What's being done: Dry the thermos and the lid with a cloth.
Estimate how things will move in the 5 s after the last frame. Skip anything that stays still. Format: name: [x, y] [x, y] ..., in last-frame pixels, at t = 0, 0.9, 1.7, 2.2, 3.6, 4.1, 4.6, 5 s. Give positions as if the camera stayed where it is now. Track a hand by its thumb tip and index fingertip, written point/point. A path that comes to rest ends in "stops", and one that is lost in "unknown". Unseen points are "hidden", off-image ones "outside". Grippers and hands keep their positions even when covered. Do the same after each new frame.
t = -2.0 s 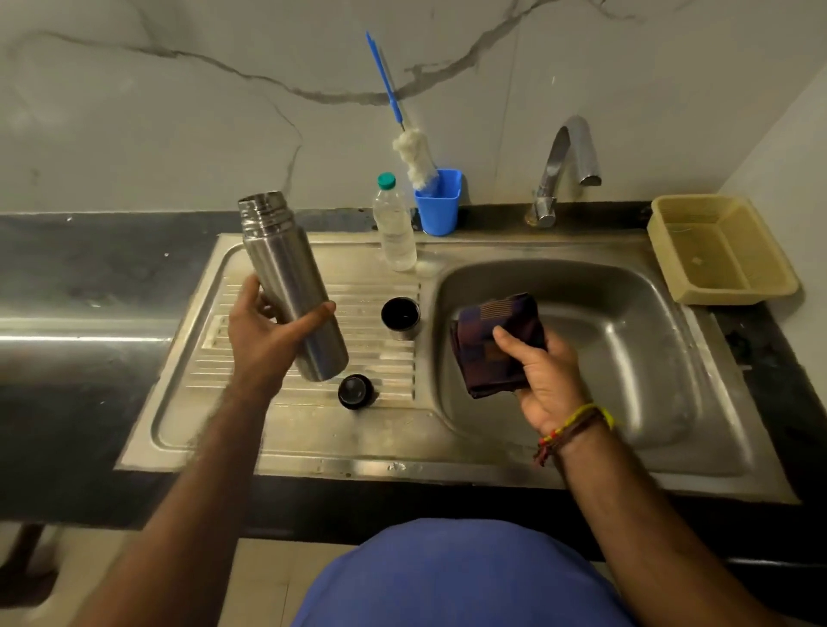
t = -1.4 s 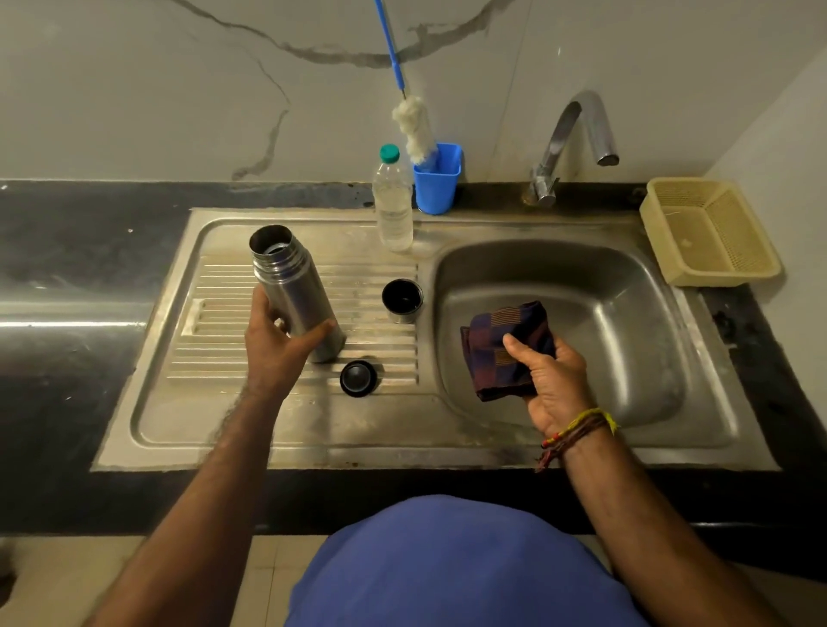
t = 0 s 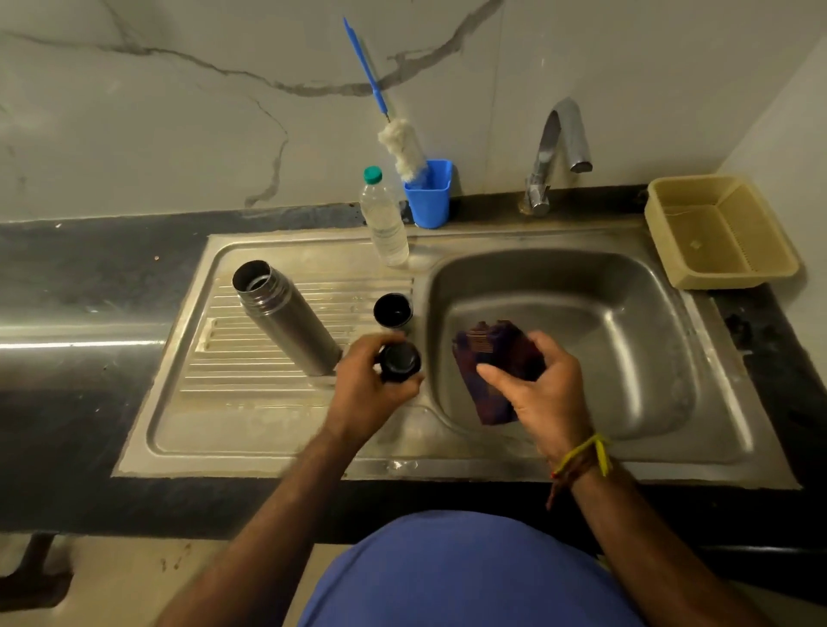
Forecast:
dark checked cloth: [496, 367] [528, 333] [514, 311] [533, 327] [500, 307] [491, 358] [486, 367] [500, 357]
black thermos stopper: [399, 361] [469, 297] [486, 318] [486, 304] [475, 303] [417, 345] [370, 375] [379, 372]
left hand: [420, 380]/[403, 340] [475, 326]/[458, 278] [496, 340]/[481, 295] [469, 324]/[467, 284] [455, 316]/[471, 308] [409, 353]/[401, 332] [357, 401]/[363, 348] [410, 334]/[363, 293]
right hand: [479, 367]/[499, 346] [528, 341]/[527, 310] [513, 307]/[505, 279] [525, 308]/[513, 291] [499, 317]/[503, 277] [495, 361]/[484, 333] [481, 362]/[481, 343] [493, 348]/[501, 338]

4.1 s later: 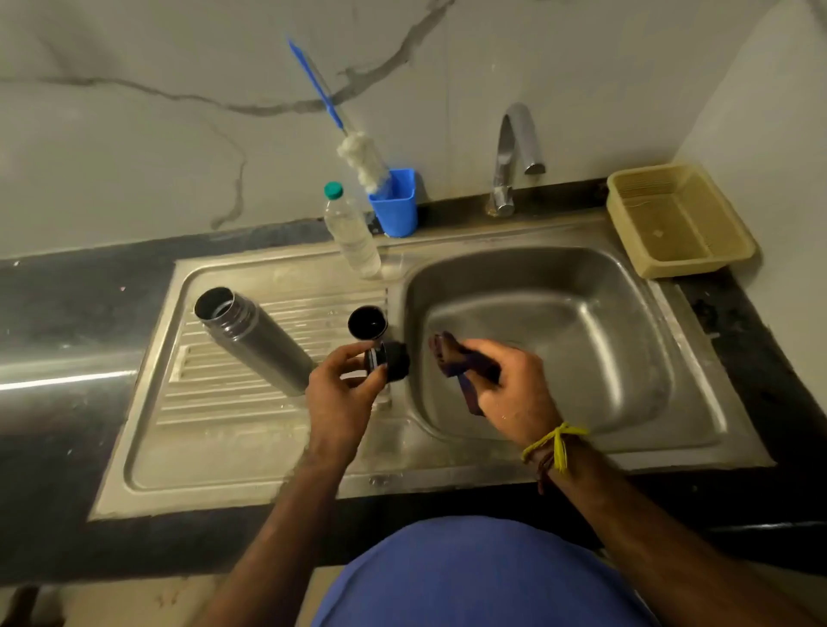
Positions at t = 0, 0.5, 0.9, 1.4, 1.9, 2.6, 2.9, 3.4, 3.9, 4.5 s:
dark checked cloth: [464, 366] [462, 373] [475, 363] [536, 370] [538, 369] [497, 361] [521, 369] [501, 381] [512, 370] [499, 388]
black thermos stopper: [388, 361] [346, 393] stops
steel cup lid with black lining: [367, 324] [367, 324] [367, 324] [421, 340] [447, 354] [463, 342] [478, 352] [471, 361] [486, 346] [469, 372]
left hand: [384, 367]/[374, 346] [338, 419]/[339, 364] [385, 347]/[335, 309] [419, 364]/[429, 315] [439, 359]/[455, 330] [456, 299]/[461, 339] [467, 300]/[473, 342] [464, 319]/[486, 352] [476, 314]/[497, 332] [463, 320]/[481, 351]
right hand: [469, 368]/[456, 341] [457, 369]/[455, 350] [468, 354]/[474, 343] [521, 358]/[533, 344] [524, 358]/[537, 347] [456, 367]/[455, 346] [499, 360]/[497, 338] [468, 378]/[476, 368] [483, 356]/[483, 348] [464, 388]/[464, 369]

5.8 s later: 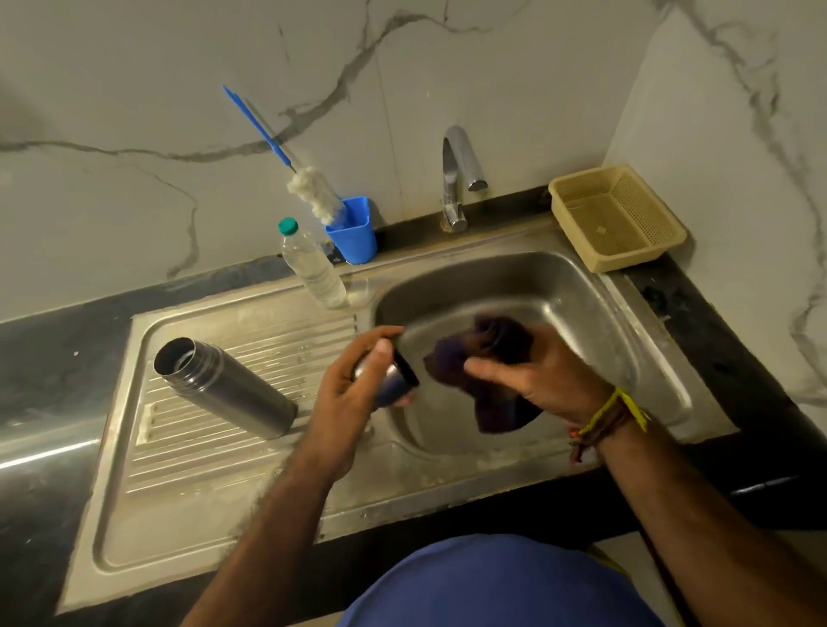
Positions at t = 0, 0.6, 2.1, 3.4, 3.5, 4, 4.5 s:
dark checked cloth: [486, 370] [458, 345] [485, 334] [453, 347] [449, 355] [530, 360] [651, 195]
steel cup lid with black lining: [389, 375] [427, 348] [443, 367] [402, 338] [398, 346] [450, 366] [468, 348]
left hand: [391, 344]/[406, 332] [429, 345]/[444, 354] [424, 347]/[430, 367] [385, 341]/[397, 338] [382, 345]/[395, 342] [432, 360]/[446, 363] [451, 341]/[463, 344]
right hand: [471, 368]/[467, 339] [476, 372]/[455, 317] [467, 329]/[463, 301] [447, 349]/[444, 324] [443, 357]/[439, 335] [520, 347]/[525, 342] [657, 189]/[671, 180]

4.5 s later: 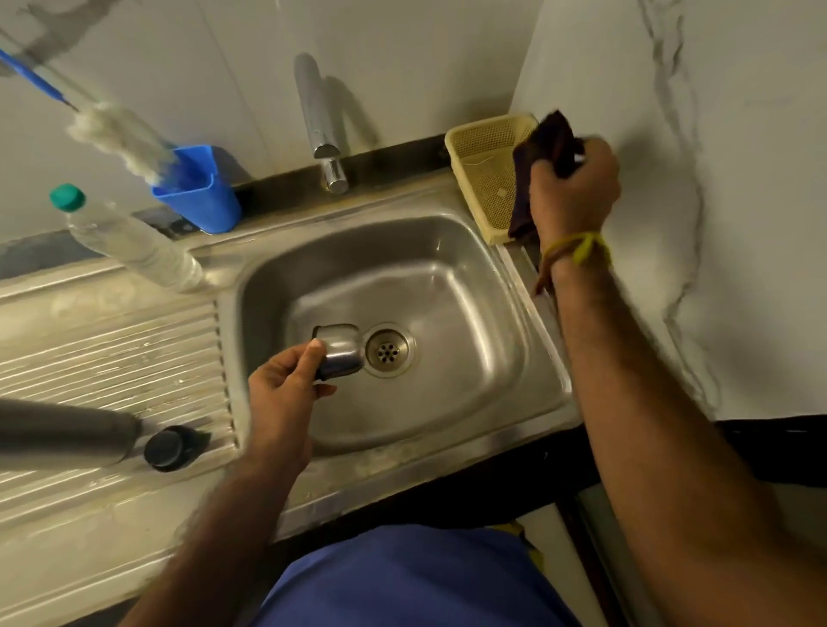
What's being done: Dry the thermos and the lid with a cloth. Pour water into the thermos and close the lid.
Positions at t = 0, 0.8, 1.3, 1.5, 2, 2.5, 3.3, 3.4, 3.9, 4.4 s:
stainless steel thermos: [32, 434] [32, 434] [32, 434] [32, 434] [32, 434] [12, 430] outside outside outside outside
dark checked cloth: [539, 168] [510, 189] stops
steel cup lid with black lining: [337, 350] [166, 350] [155, 373] stops
clear plastic bottle: [133, 243] [133, 243] [133, 243] [133, 243] [133, 243] [133, 243] [180, 319] [196, 360] [188, 460] [164, 508]
teal bottle cap: [67, 198] [67, 198] [67, 198] [67, 198] [67, 198] [67, 198] [131, 276] [137, 317] [130, 450] [102, 521]
left hand: [314, 345]/[328, 349] [194, 344]/[179, 355] [190, 383]/[152, 373] [110, 448]/[80, 458] [34, 443]/outside [31, 428]/outside [16, 467]/outside [19, 466]/outside [12, 472]/outside [180, 547]/[136, 494]
right hand: [547, 160]/[563, 147] [424, 225]/[433, 211] [332, 334]/[334, 314] [310, 361]/[310, 341] [216, 359]/[220, 336] [38, 230]/[45, 161] [73, 286]/[121, 266] [78, 334]/[123, 308] [67, 479]/[108, 445] [36, 551]/[90, 509]

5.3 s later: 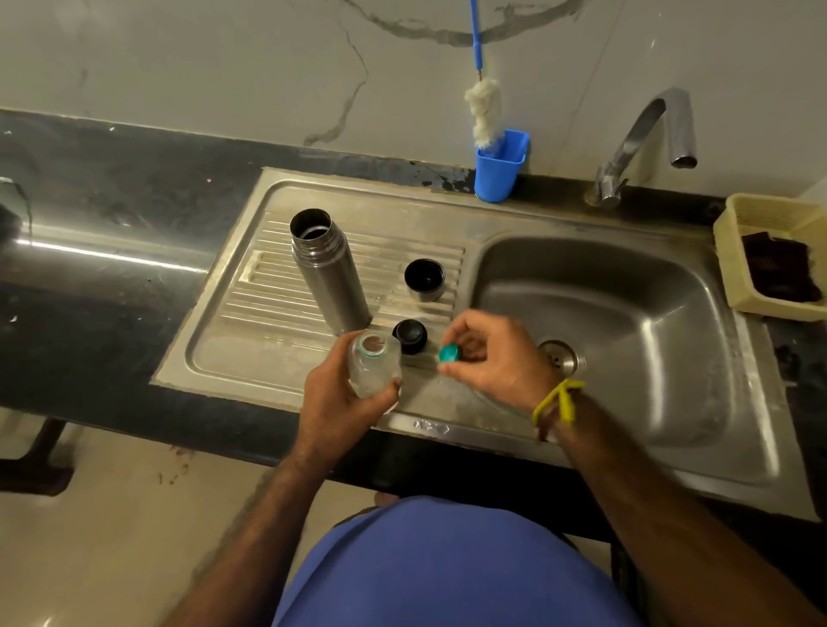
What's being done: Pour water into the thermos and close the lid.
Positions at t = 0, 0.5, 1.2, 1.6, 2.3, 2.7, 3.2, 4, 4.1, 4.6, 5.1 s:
stainless steel thermos: [332, 275] [332, 275] [331, 279] [449, 225] [600, 348] [583, 347] [585, 353] [586, 360] [586, 361] [581, 363] [576, 362]
clear plastic bottle: [375, 370] [329, 374] [304, 369] [336, 320] [505, 305] [472, 300] [466, 291] [468, 291] [467, 290] [463, 293] [458, 292]
teal bottle cap: [448, 353] [434, 399] stops
left hand: [403, 379]/[377, 336] [361, 380]/[328, 345] [330, 374]/[299, 340] [369, 334]/[340, 289] [526, 340]/[551, 278] [511, 329]/[535, 277] [493, 329]/[541, 278] [506, 321]/[555, 276] [509, 321]/[553, 277] [503, 327]/[552, 277] [496, 325]/[546, 276]
right hand: [438, 374]/[445, 350] [429, 406]/[436, 390] [294, 284]/[324, 233] [417, 217]/[468, 163] [568, 359]/[610, 308] [556, 361]/[591, 306] [555, 362]/[590, 310] [557, 367]/[594, 318] [557, 369]/[593, 319] [555, 372]/[590, 321] [549, 372]/[581, 320]

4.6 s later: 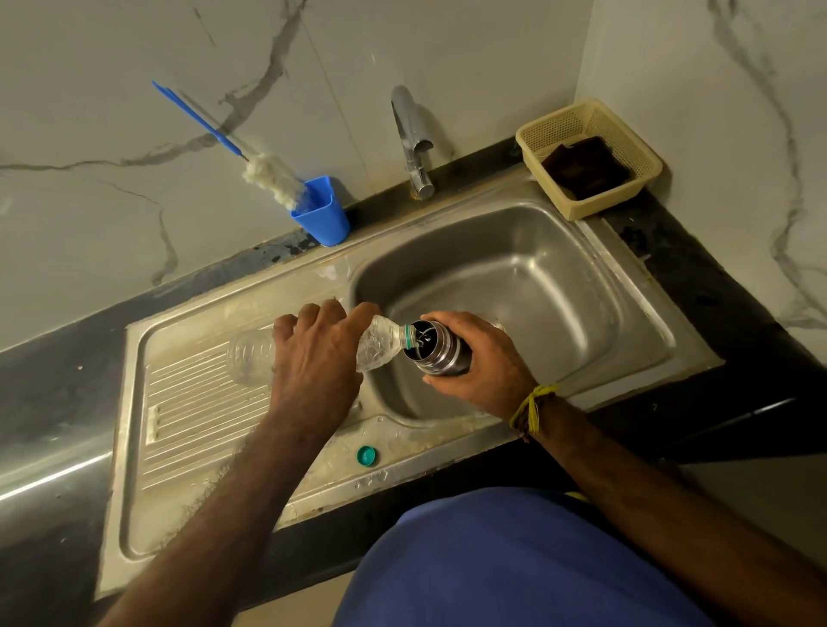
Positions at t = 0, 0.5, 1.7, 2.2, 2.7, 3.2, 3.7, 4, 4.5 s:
stainless steel thermos: [443, 353] [439, 355] [439, 335] [441, 336] [421, 338] [387, 328] [398, 321] [385, 312] [390, 308]
clear plastic bottle: [319, 350] [314, 351] [318, 273] [339, 266] [303, 293] [264, 287] [269, 244] [280, 250] [283, 251]
left hand: [360, 363]/[371, 299] [353, 364]/[366, 301] [362, 318]/[387, 272] [361, 321]/[388, 282] [350, 334]/[377, 258] [301, 295]/[261, 259] [286, 243]/[250, 226] [297, 256]/[264, 234] [305, 266]/[250, 225]
right hand: [424, 375]/[427, 315] [420, 378]/[421, 318] [419, 363]/[424, 300] [416, 363]/[424, 303] [400, 366]/[407, 305] [352, 334]/[373, 279] [371, 327]/[395, 282] [361, 320]/[384, 274] [364, 315]/[388, 270]

